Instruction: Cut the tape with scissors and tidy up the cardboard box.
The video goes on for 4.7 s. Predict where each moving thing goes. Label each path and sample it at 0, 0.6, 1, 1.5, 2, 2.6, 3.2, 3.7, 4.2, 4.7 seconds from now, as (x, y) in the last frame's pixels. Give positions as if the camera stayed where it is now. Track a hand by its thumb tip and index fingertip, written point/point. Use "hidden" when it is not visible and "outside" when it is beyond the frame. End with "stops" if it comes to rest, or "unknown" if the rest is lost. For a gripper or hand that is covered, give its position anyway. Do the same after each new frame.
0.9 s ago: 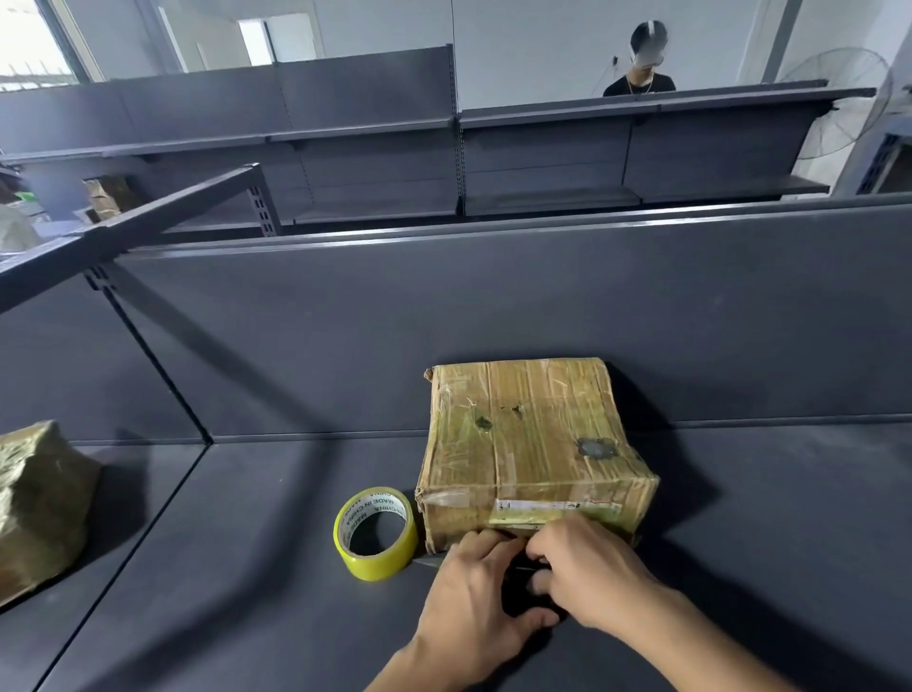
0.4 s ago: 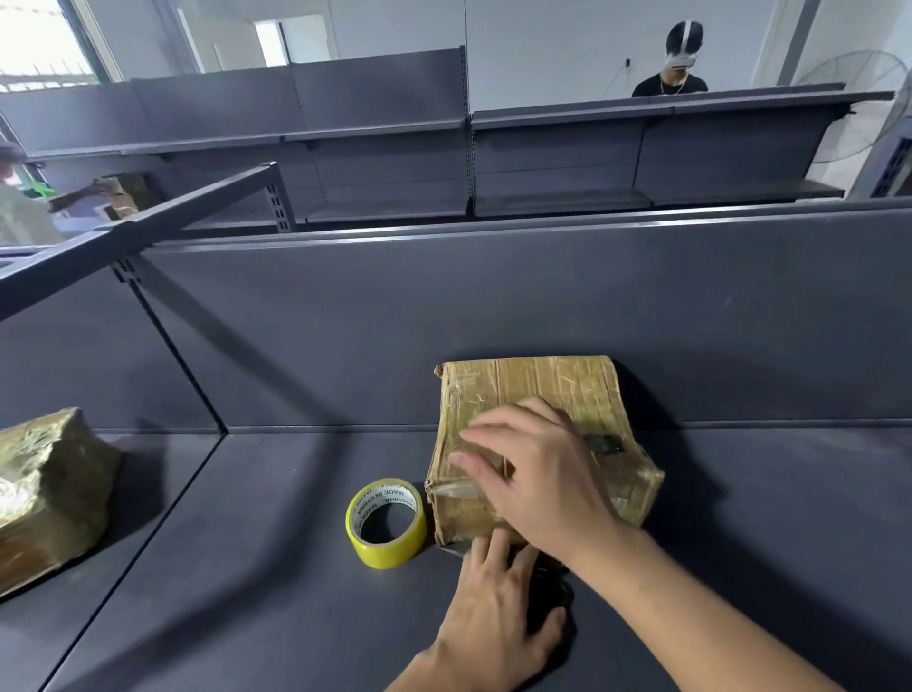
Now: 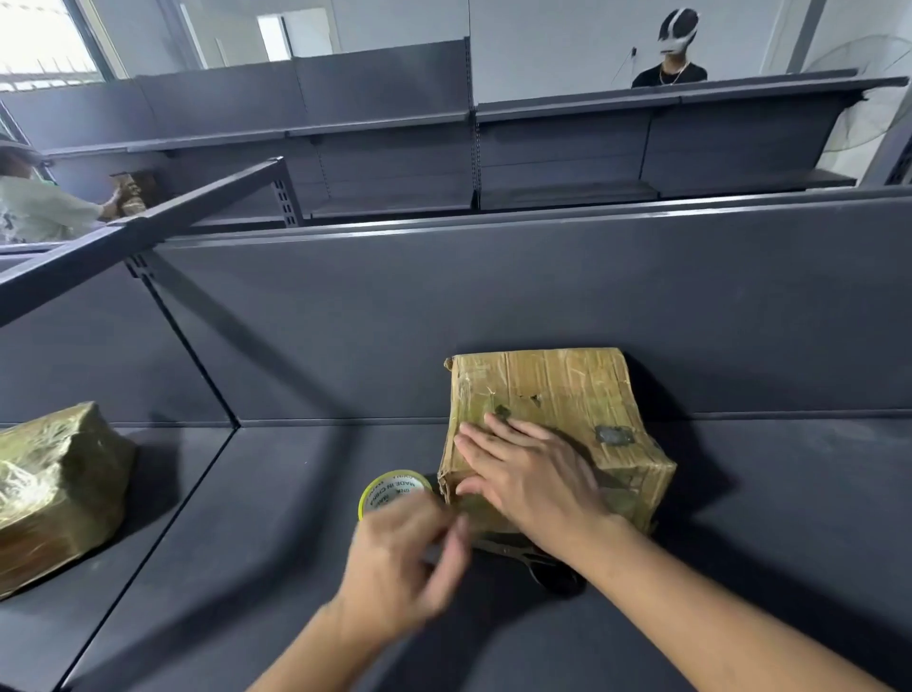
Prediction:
brown cardboard box with white label: (553, 442) (560, 445) (562, 446) (563, 441) (562, 418) (553, 417) (549, 418) (567, 431) (565, 442) (562, 445)
left hand: (462, 508)/(457, 525) (468, 431)/(505, 449) (463, 444)/(452, 428) (464, 436)/(448, 486) (564, 452)/(447, 347) (510, 479)/(445, 396) (519, 474)/(462, 431) (524, 443)/(476, 447) (506, 406)/(525, 439) (505, 391)/(467, 395)
right hand: (466, 480)/(467, 443) (610, 398)/(620, 399) (651, 486)/(627, 483) (659, 460)/(658, 453) (611, 444)/(663, 379) (592, 460)/(689, 373) (579, 484)/(620, 461) (610, 457)/(632, 445) (603, 421)/(651, 447) (603, 386)/(637, 414)

